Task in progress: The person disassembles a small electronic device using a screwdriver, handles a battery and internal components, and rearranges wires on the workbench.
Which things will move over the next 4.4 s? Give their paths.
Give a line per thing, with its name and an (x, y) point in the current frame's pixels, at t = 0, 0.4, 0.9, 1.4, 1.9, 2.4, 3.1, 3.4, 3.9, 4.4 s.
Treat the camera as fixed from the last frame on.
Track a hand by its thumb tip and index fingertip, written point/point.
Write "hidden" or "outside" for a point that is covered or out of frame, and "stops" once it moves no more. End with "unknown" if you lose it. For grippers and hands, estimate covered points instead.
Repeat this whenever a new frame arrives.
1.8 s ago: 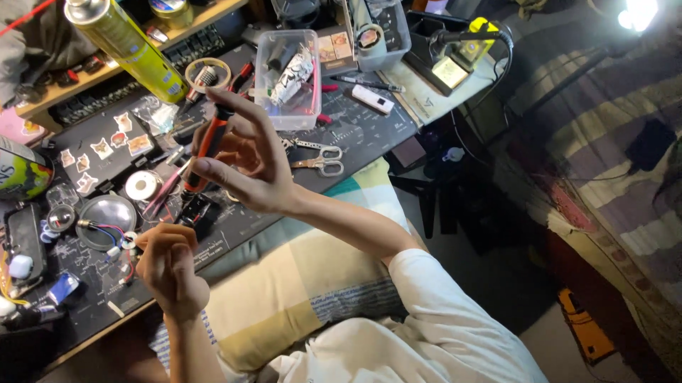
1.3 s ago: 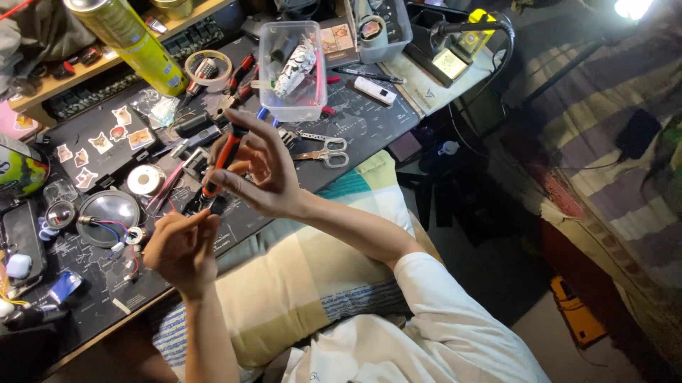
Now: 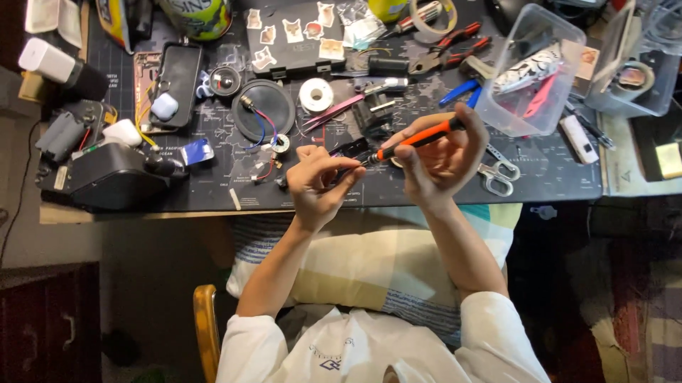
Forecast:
orange and black precision screwdriver: (418, 138) (409, 134) (406, 135) (413, 147) (403, 155) (394, 149) (415, 161) (421, 154) (416, 146) (407, 148)
black electronic device with pink battery: (347, 151) (347, 151) (347, 151) (336, 161) (330, 155) (328, 154) (291, 148) (313, 146) (327, 151) (332, 159)
left hand: (364, 167)/(357, 164) (361, 163)/(355, 160) (353, 172)/(335, 138) (318, 178)/(300, 165) (314, 171)/(297, 166) (308, 171)/(298, 163) (267, 134)/(299, 133) (310, 130)/(330, 127) (327, 139)/(342, 136) (331, 140)/(345, 146)
right hand: (398, 148)/(463, 103) (393, 144)/(452, 99) (392, 146)/(453, 104) (454, 132)/(398, 142) (389, 166)/(396, 142) (378, 158)/(395, 139) (422, 165)/(411, 149) (413, 161)/(423, 145) (406, 148)/(426, 140) (395, 154)/(416, 140)

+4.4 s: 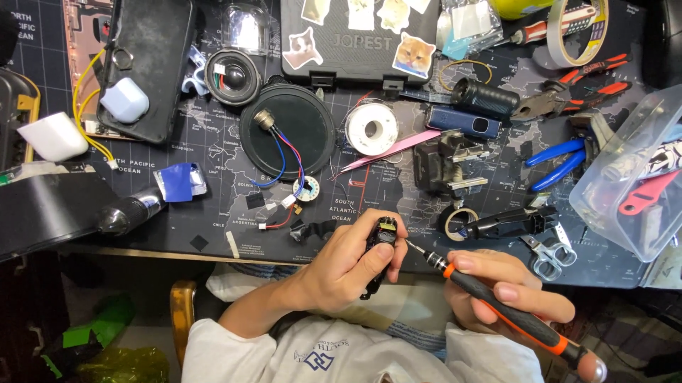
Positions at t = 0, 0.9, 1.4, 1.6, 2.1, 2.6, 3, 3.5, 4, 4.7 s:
orange and black precision screwdriver: (501, 304) (479, 287) (470, 282) (467, 278) (466, 264) (456, 258) (472, 259) (491, 235) (497, 224) (491, 219)
black electronic device with pink battery: (379, 251) (382, 250) (385, 243) (385, 242) (386, 236) (390, 233) (386, 234) (381, 231) (384, 230) (386, 227)
left hand: (390, 244)/(402, 238) (392, 244)/(405, 235) (393, 248)/(406, 233) (395, 248)/(406, 231) (395, 241)/(407, 227) (397, 238)/(408, 223) (394, 235)/(406, 223) (393, 227)/(407, 220) (396, 230)/(404, 218) (393, 230)/(397, 230)
right hand: (482, 307)/(515, 292) (457, 290)/(480, 272) (454, 286)/(536, 319) (451, 279)/(535, 321) (448, 263)/(509, 276) (438, 262)/(496, 286) (528, 291)/(451, 250) (495, 246)/(488, 219) (573, 224)/(491, 218) (488, 237)/(569, 203)

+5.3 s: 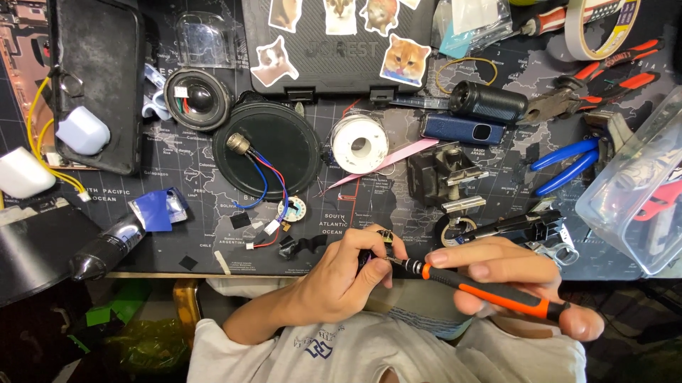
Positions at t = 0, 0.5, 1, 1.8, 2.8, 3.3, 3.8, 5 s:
orange and black precision screwdriver: (480, 289) (471, 304) (456, 299) (458, 280) (438, 291) (431, 291) (431, 287) (432, 298)
left hand: (380, 262)/(379, 257) (391, 262)/(377, 231) (393, 262)/(378, 232) (394, 262)/(378, 230) (393, 258)/(382, 226) (391, 257)/(381, 224) (390, 256)/(382, 224) (391, 262)/(382, 222)
right hand: (477, 308)/(478, 269) (457, 318)/(475, 281) (439, 312)/(456, 284) (514, 314)/(452, 264) (484, 341)/(429, 279) (475, 337)/(428, 274) (478, 336)/(438, 281) (456, 337)/(472, 373)

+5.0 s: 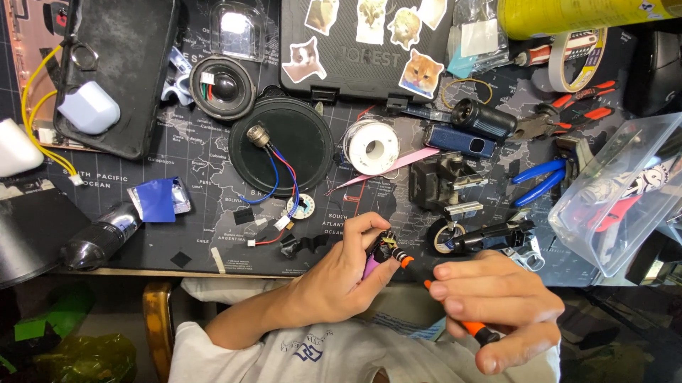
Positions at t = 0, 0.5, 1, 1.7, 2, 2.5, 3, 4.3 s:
orange and black precision screwdriver: (437, 293) (436, 301) (431, 297) (419, 290) (422, 290) (426, 287) stops
left hand: (392, 262)/(383, 224) (399, 271)/(390, 241) (397, 269)/(385, 246) (393, 267)/(385, 233) stops
right hand: (457, 329)/(481, 357) (451, 355)/(442, 333) (444, 345)/(433, 295) (434, 320)/(430, 289) (432, 305)/(433, 280) (438, 309)/(435, 289) (420, 308)/(466, 293) (431, 297)/(458, 302)

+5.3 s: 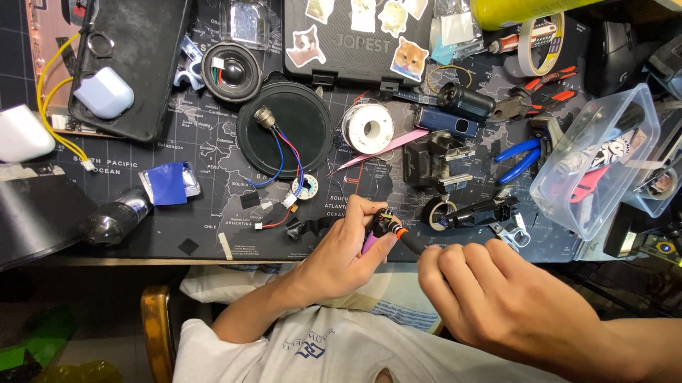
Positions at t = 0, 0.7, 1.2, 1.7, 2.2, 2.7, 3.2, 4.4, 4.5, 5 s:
orange and black precision screwdriver: (422, 252) (422, 250) (428, 249) (437, 267) (529, 278) (503, 277) (515, 311) outside outside outside
black electronic device with pink battery: (375, 232) (375, 233) (375, 231) (376, 230) (373, 259) (375, 285) (392, 310) (424, 354) (424, 359) (432, 352)
left hand: (394, 238)/(384, 214) (393, 237)/(384, 214) (393, 236)/(383, 213) (393, 238)/(383, 213) (379, 245)/(396, 209) (383, 268)/(391, 257) (401, 306)/(403, 288) (432, 351)/(446, 320) (436, 358)/(447, 324) (441, 367)/(446, 339)
right hand: (437, 268)/(442, 250) (438, 260)/(437, 254) (441, 249)/(461, 247) (454, 289)/(444, 258) (537, 294)/(544, 270) (505, 286)/(512, 272) (513, 306)/(497, 320) outside outside outside

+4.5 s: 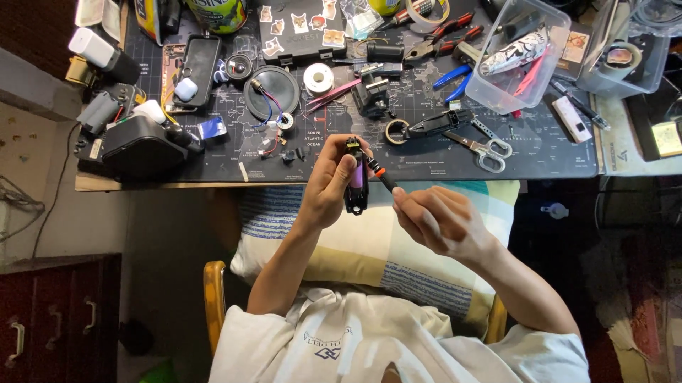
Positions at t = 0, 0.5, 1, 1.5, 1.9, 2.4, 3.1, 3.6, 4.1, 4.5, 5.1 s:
orange and black precision screwdriver: (390, 185) (416, 143) (390, 151) (386, 151) (381, 149) (378, 145) (370, 126) (383, 126) (380, 107) (371, 105) (361, 21)
black electronic device with pink battery: (356, 177) (367, 178) (370, 184) (371, 186) (370, 186) (366, 186) (360, 166) (334, 131) (368, 150) (363, 138) (339, 67)
left hand: (352, 158)/(367, 147) (373, 184)/(381, 172) (377, 185)/(383, 180) (378, 186)/(382, 181) (378, 196)/(378, 182) (380, 193)/(380, 185) (371, 173)/(377, 167) (311, 127)/(310, 107) (358, 176)/(356, 138) (352, 158)/(362, 134) (321, 59)/(358, 70)
right hand: (396, 196)/(400, 205) (411, 170)/(396, 158) (384, 176)/(383, 174) (385, 178)/(385, 176) (380, 176)/(383, 173) (378, 167)/(379, 165) (368, 150)/(370, 144) (348, 189)/(372, 121) (369, 164)/(375, 122) (357, 152)/(360, 113) (331, 70)/(341, 17)

